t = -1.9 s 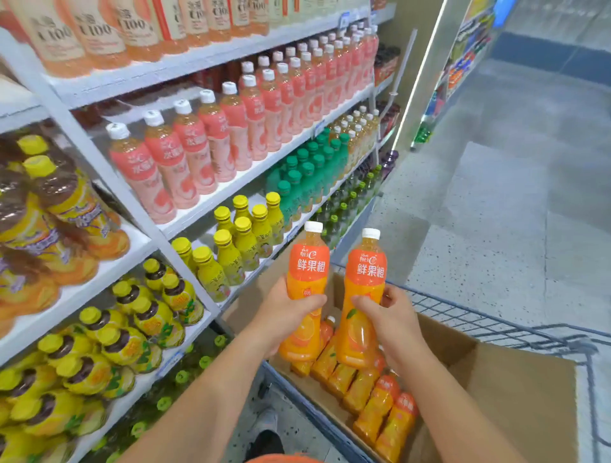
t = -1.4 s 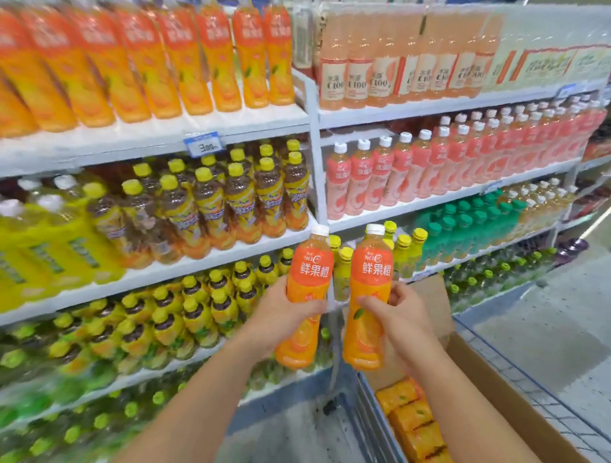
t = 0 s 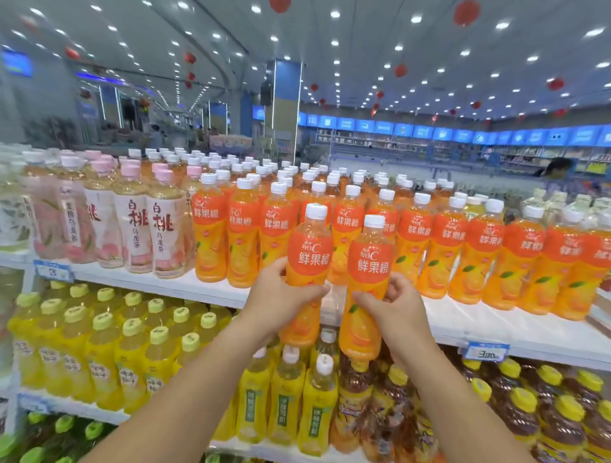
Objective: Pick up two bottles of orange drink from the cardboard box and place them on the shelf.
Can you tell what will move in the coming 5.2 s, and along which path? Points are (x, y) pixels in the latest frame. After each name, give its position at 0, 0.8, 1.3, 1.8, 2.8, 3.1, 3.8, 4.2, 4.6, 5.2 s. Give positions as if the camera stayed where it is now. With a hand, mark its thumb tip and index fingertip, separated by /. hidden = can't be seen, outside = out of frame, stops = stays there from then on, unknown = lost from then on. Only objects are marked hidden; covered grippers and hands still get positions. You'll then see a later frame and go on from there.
orange drink bottle: (306, 277) (313, 251) (314, 247) (313, 246) (313, 246) (315, 244) (316, 243) (316, 243) hidden hidden
orange drink bottle: (367, 288) (354, 254) (353, 254) (348, 250) (347, 251) (347, 248) (349, 246) (349, 246) hidden hidden
left hand: (329, 288)/(317, 268) (329, 256)/(317, 238) (318, 273)/(302, 255) (319, 270)/(295, 249) (314, 275)/(303, 259) (305, 272)/(297, 261) (353, 371)/(358, 348) outside unknown
right hand: (351, 294)/(365, 275) (342, 261)/(350, 245) (338, 278)/(356, 260) (334, 276)/(348, 258) (336, 273)/(354, 259) (339, 276)/(342, 264) (416, 402)/(425, 376) outside unknown

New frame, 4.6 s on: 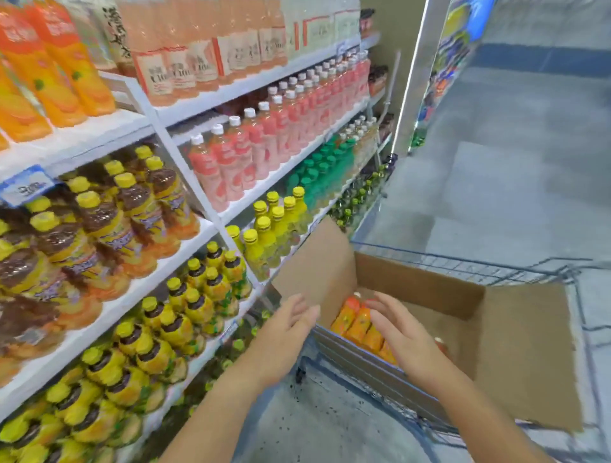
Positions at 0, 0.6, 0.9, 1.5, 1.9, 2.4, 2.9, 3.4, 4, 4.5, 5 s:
orange drink bottle: (410, 344) (410, 344) (410, 344) (410, 344) (413, 349) (417, 354) (411, 327) (402, 267) (397, 199) (318, 181) (95, 208)
orange drink bottle: (428, 352) (428, 352) (428, 352) (428, 352) (432, 358) (437, 362) (439, 340) (446, 279) (444, 206) (368, 178) (195, 172)
left hand: (315, 307)/(308, 293) (379, 281)/(373, 281) (391, 295)/(382, 298) (402, 346)/(397, 345) (415, 357)/(404, 353) (423, 369)/(412, 363) (415, 343)/(408, 337) (409, 285)/(399, 270) (409, 213)/(390, 202) (328, 190)/(300, 182) (140, 206)/(80, 205)
right hand: (369, 314)/(368, 295) (419, 310)/(425, 303) (418, 317)/(428, 320) (428, 355)/(434, 362) (427, 363)/(439, 370) (425, 365)/(439, 373) (429, 349)/(437, 348) (435, 290)/(448, 286) (431, 219)/(442, 211) (351, 193)/(359, 178) (187, 196)/(191, 171)

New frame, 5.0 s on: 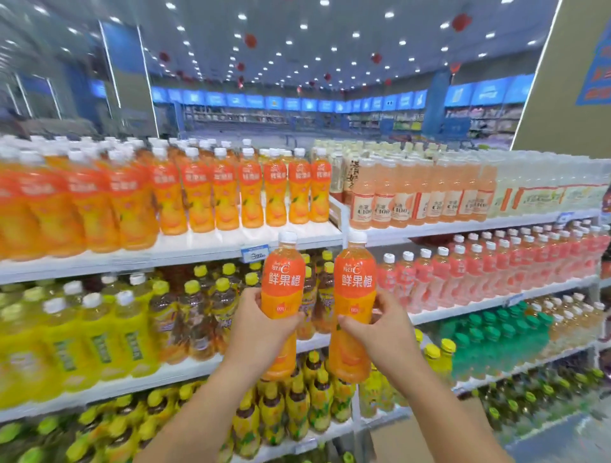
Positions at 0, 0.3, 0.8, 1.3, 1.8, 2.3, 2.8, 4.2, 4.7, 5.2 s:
orange drink bottle: (282, 305) (198, 270) (153, 223) (170, 202) (166, 202) (166, 203) (168, 203) (169, 201) (164, 198) (164, 198)
orange drink bottle: (353, 306) (268, 267) (212, 217) (206, 203) (203, 205) (203, 205) (201, 202) (201, 202) (195, 199) (196, 197)
left hand: (305, 312)/(275, 293) (216, 271)/(188, 256) (170, 229)/(148, 217) (185, 207)/(165, 196) (181, 204)/(164, 191) (178, 220)/(160, 210) (177, 222)/(152, 212) (177, 220)/(152, 207) (163, 212)/(156, 207) (167, 246)/(173, 240)
right hand: (338, 321)/(352, 303) (245, 275)/(263, 261) (197, 224)/(209, 211) (195, 211)/(203, 196) (192, 214)/(199, 198) (192, 222)/(205, 208) (192, 226)/(201, 213) (194, 222)/(201, 212) (193, 218)/(199, 209) (208, 255)/(217, 244)

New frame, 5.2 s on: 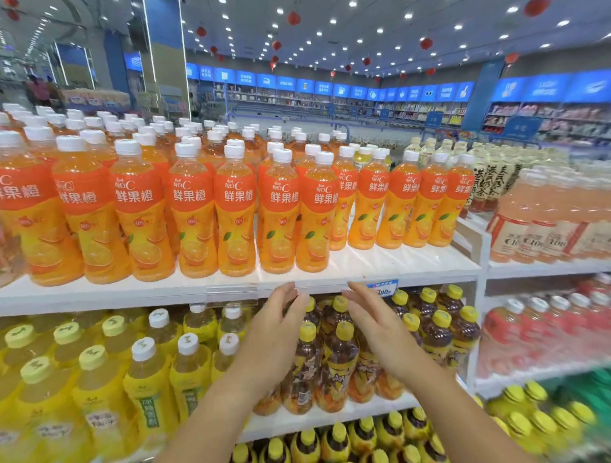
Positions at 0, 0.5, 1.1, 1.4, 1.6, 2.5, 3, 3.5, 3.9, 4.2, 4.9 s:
left hand: (304, 290)/(297, 273) (456, 425)/(423, 386) outside outside outside outside outside outside outside outside outside
right hand: (347, 301)/(347, 279) (516, 442)/(502, 401) outside outside outside outside outside outside outside outside outside

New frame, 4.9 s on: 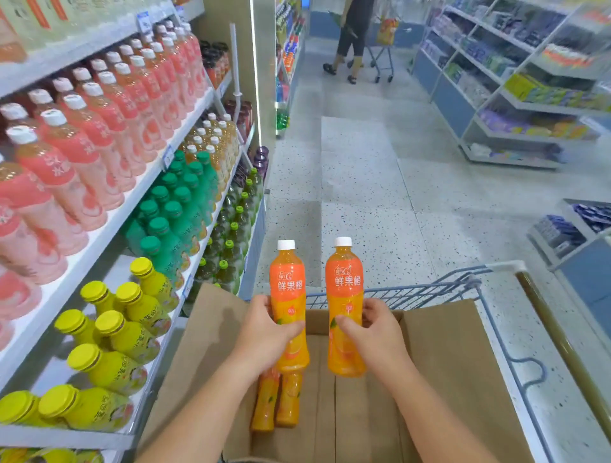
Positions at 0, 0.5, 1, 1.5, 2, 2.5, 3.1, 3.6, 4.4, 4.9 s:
orange drink bottle: (288, 305) (199, 376) outside hidden hidden hidden hidden hidden hidden hidden
orange drink bottle: (345, 306) (264, 333) outside hidden hidden hidden hidden hidden hidden hidden
left hand: (302, 323)/(281, 305) (232, 376)/(192, 372) unknown
right hand: (335, 319)/(349, 305) (262, 355)/(269, 326) outside unknown

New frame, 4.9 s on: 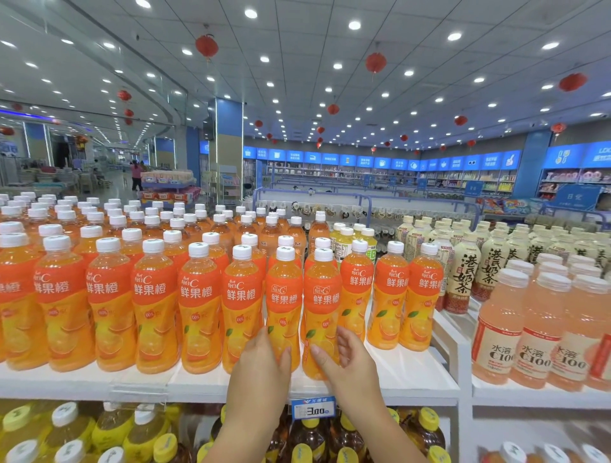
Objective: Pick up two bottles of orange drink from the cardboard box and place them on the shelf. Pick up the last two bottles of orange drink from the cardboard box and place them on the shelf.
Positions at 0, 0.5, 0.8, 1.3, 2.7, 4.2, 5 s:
left hand: (292, 340)/(278, 331) (285, 365)/(271, 351) (303, 402)/(295, 376) outside outside unknown
right hand: (310, 347)/(332, 323) (325, 347)/(340, 329) (358, 378)/(362, 359) outside unknown

